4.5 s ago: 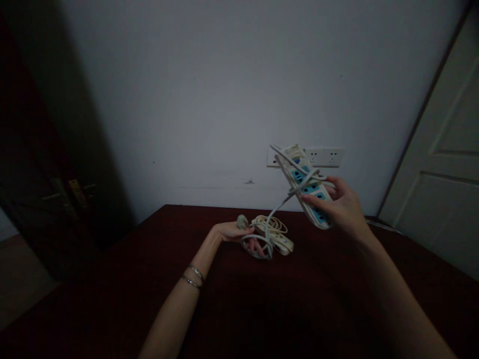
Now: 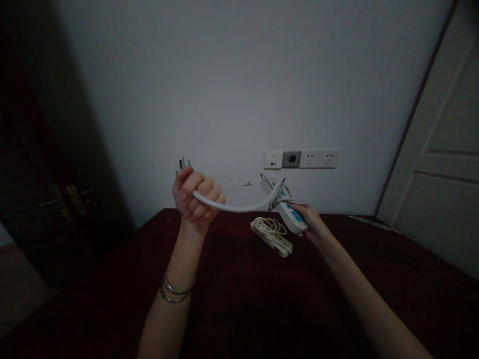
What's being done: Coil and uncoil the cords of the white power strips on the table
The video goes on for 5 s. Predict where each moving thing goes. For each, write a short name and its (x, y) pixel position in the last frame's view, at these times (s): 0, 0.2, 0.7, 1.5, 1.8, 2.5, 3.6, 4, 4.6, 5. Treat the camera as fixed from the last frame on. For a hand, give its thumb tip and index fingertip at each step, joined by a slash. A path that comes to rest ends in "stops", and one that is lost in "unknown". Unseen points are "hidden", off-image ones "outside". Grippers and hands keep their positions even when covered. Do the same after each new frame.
white power strip with blue sockets and gray cord: (287, 207) (291, 204) (288, 206) (266, 231) (267, 218) (266, 218) (266, 210) (266, 208) (262, 210) (262, 210)
left hand: (186, 167)/(196, 199) (213, 240)/(207, 261) (205, 200)/(205, 205) (226, 186)/(224, 178) (230, 191)/(229, 185) (235, 207)/(245, 202) (250, 213)/(256, 207) (252, 209)/(257, 203) (264, 214)/(255, 212) (257, 210)/(256, 212)
right hand: (287, 205)/(288, 204) (293, 202)/(291, 203) (297, 212)/(288, 199) (272, 230)/(275, 218) (271, 218)/(278, 211) (269, 218)/(276, 211) (268, 218)/(274, 204) (267, 219)/(271, 206) (265, 224)/(264, 209) (265, 222)/(265, 207)

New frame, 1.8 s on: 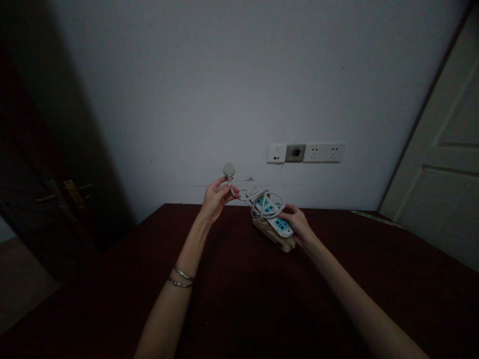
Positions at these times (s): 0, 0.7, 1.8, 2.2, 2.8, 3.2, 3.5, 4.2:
white power strip with blue sockets and gray cord: (270, 213) (270, 213) (270, 206) (270, 203) (266, 205) (265, 205) (266, 212) (272, 210)
left hand: (233, 185)/(231, 179) (238, 203)/(247, 198) (253, 209)/(259, 202) (255, 204)/(260, 198) (268, 210)/(258, 208) (260, 206)/(259, 208) (263, 209)/(265, 213) (278, 217)/(276, 210)
right hand: (274, 213)/(281, 206) (273, 214)/(280, 206) (271, 213)/(277, 199) (271, 214)/(274, 202) (268, 219)/(267, 205) (268, 217)/(269, 203) (268, 215)/(270, 205) (278, 204)/(277, 204)

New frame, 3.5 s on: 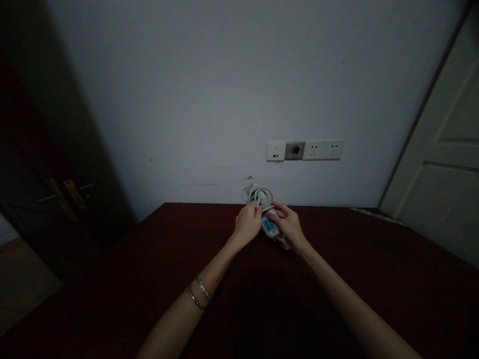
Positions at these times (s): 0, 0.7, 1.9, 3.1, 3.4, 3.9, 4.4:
white power strip with blue sockets and gray cord: (264, 210) (271, 209) (217, 211) (230, 233) stops
cream-white power strip with cream cord: (280, 239) (280, 239) (280, 239) (280, 239) (280, 239) (267, 230) hidden
left hand: (262, 207)/(264, 211) (277, 215)/(274, 208) (226, 190)/(231, 191) (233, 214)/(232, 218) stops
right hand: (267, 213)/(269, 203) (277, 202)/(275, 202) (270, 240)/(265, 225) (241, 250)/(240, 245) (242, 247)/(243, 245) (273, 231)/(278, 218) unknown

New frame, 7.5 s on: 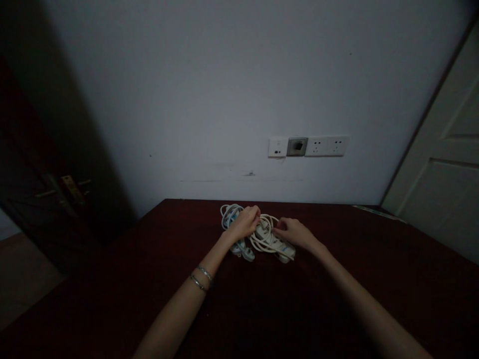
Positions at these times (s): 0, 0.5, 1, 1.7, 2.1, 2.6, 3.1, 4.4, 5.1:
left hand: (258, 220)/(260, 218) (259, 220)/(260, 221) (253, 223)/(257, 224) (255, 224)/(260, 225) (255, 225)/(263, 225) (258, 224)/(263, 225) (260, 219)/(267, 215) (259, 223)/(262, 218) (266, 223)/(269, 210)
right hand: (273, 230)/(278, 232) (270, 231)/(270, 230) (269, 230)/(270, 231) (270, 233)/(274, 233) (273, 230)/(274, 235) (276, 232)/(275, 235) (277, 226)/(275, 222) (275, 221)/(270, 220) (274, 219)/(271, 207)

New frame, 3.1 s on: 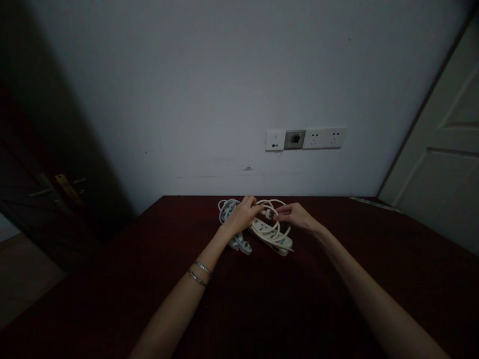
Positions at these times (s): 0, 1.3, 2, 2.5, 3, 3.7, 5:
cream-white power strip with cream cord: (271, 234) (271, 235) (270, 234) (269, 236) (267, 236) (264, 238) (254, 242)
left hand: (257, 213)/(264, 209) (256, 217)/(259, 212) (263, 217)/(266, 203) (255, 202)/(252, 209) (246, 191)/(249, 193) (236, 177)/(242, 175) (244, 178)/(253, 177)
right hand: (274, 220)/(272, 216) (272, 215)/(267, 213) (271, 213)/(268, 201) (274, 206)/(269, 199) (279, 208)/(276, 203) (297, 206)/(295, 204) (266, 209)/(268, 221)

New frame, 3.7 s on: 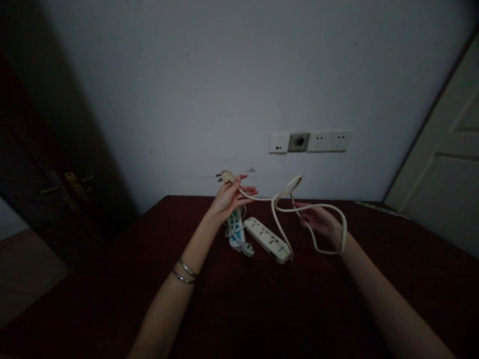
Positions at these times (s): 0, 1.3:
cream-white power strip with cream cord: (267, 239) (258, 243)
left hand: (240, 178)/(246, 176) (249, 179)/(258, 179)
right hand: (300, 208)/(299, 207) (270, 210)/(272, 223)

